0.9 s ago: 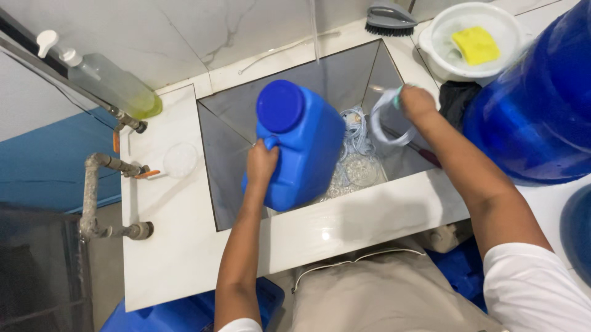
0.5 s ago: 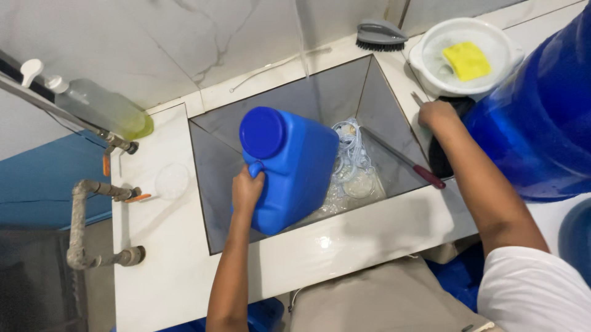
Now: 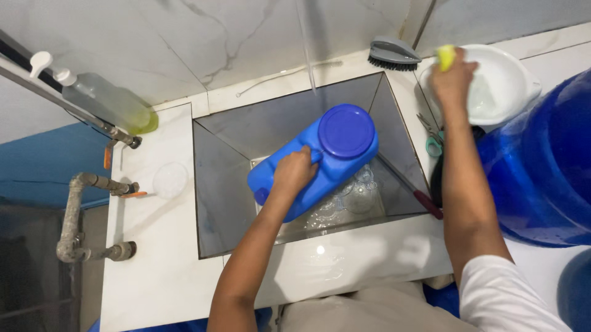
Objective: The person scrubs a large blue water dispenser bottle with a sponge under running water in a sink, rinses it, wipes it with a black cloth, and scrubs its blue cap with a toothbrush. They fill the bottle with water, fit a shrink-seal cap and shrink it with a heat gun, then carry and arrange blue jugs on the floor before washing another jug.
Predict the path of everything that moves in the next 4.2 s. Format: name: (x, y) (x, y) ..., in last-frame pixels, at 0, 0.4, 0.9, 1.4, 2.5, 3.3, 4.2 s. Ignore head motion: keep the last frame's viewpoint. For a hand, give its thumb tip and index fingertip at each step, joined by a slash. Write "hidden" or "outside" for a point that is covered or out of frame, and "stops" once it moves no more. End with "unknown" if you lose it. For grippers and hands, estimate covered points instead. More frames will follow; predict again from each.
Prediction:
blue rectangular jug with cap: (314, 164) (325, 161) (326, 163) (302, 174) (273, 165) (276, 171) (287, 169)
yellow sponge: (446, 58) (364, 91) (343, 109) (302, 120) (296, 206) (318, 144) (267, 116)
left hand: (316, 164)/(306, 156) (335, 155)/(328, 151) (333, 161)/(325, 155) (298, 172)/(288, 168) (241, 150)/(238, 165) (236, 160)/(240, 171) (253, 154)/(240, 139)
right hand: (426, 69)/(447, 51) (353, 116)/(351, 103) (337, 123)/(339, 121) (302, 128)/(302, 125) (293, 196)/(283, 190) (305, 135)/(309, 134) (267, 127)/(273, 112)

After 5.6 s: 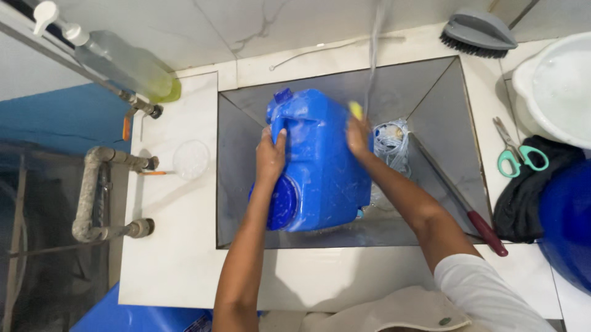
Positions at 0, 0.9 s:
yellow sponge: (356, 113) (313, 145)
left hand: (282, 128)/(274, 125) (291, 109)/(269, 95)
right hand: (347, 111)/(348, 107) (327, 153)/(317, 140)

